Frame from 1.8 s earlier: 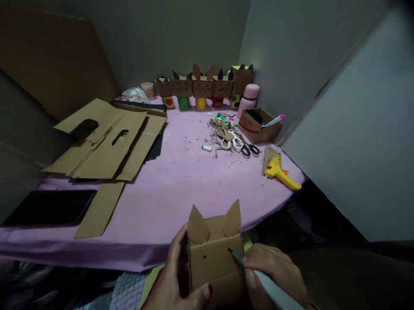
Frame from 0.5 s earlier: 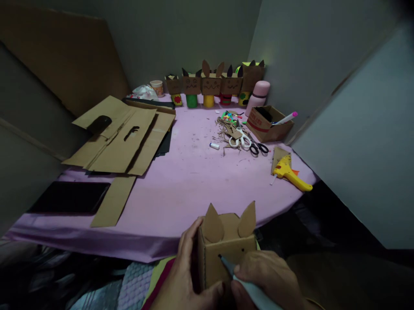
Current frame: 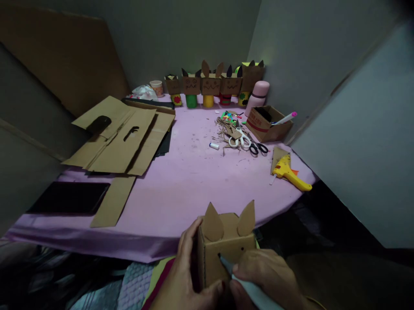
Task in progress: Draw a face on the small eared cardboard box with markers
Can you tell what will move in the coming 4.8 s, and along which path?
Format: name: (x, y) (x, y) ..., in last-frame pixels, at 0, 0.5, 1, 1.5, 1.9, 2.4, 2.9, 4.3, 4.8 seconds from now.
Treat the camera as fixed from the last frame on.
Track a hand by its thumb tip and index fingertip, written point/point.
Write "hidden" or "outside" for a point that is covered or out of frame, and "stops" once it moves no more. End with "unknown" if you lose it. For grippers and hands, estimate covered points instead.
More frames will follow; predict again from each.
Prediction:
small cardboard box with pointed ears: (227, 262) (227, 262) (228, 262) (228, 263) (227, 260) (227, 259) (226, 256) (214, 229) (227, 246)
white marker with black tip: (250, 287) (250, 287) (250, 288) (250, 287) (253, 294) (252, 288) (261, 294) hidden hidden
left hand: (218, 280)/(198, 220) (218, 281)/(198, 220) (220, 281)/(198, 220) (219, 281)/(198, 221) (217, 280)/(198, 221) (218, 279)/(197, 220) (224, 274)/(199, 221) (204, 243)/(187, 198) (213, 261)/(199, 210)
right hand: (236, 285)/(235, 281) (236, 281)/(234, 282) (239, 283)/(236, 281) (243, 283)/(241, 283) (242, 292)/(241, 291) (240, 286)/(239, 282) (248, 289)/(249, 290) unknown

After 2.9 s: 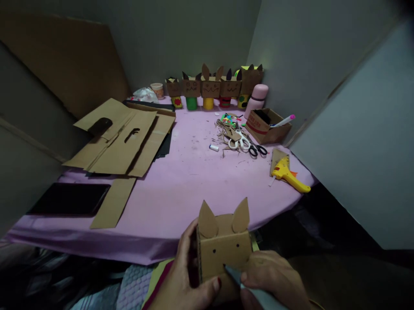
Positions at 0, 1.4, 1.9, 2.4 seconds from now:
small cardboard box with pointed ears: (224, 257) (213, 230) (226, 247) (224, 256)
white marker with black tip: (258, 294) hidden hidden (273, 280)
left hand: (222, 275)/(198, 222) (203, 244)/(186, 200) (211, 262)/(198, 211) (211, 273)/(198, 222)

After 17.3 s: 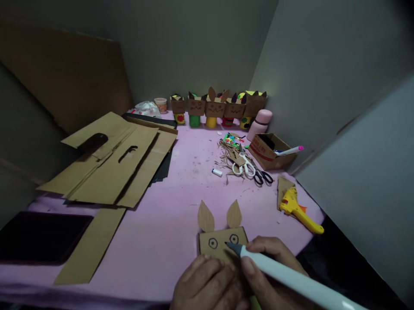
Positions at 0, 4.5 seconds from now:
left hand: (244, 294)/(240, 284) (231, 297)/(239, 280)

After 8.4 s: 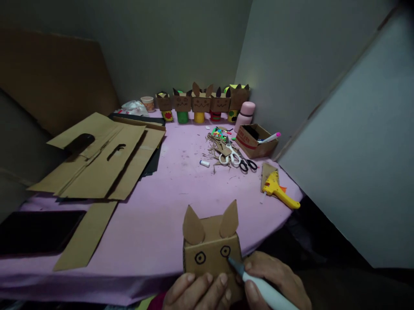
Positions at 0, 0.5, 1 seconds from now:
white marker with black tip: hidden (271, 280) (257, 263)

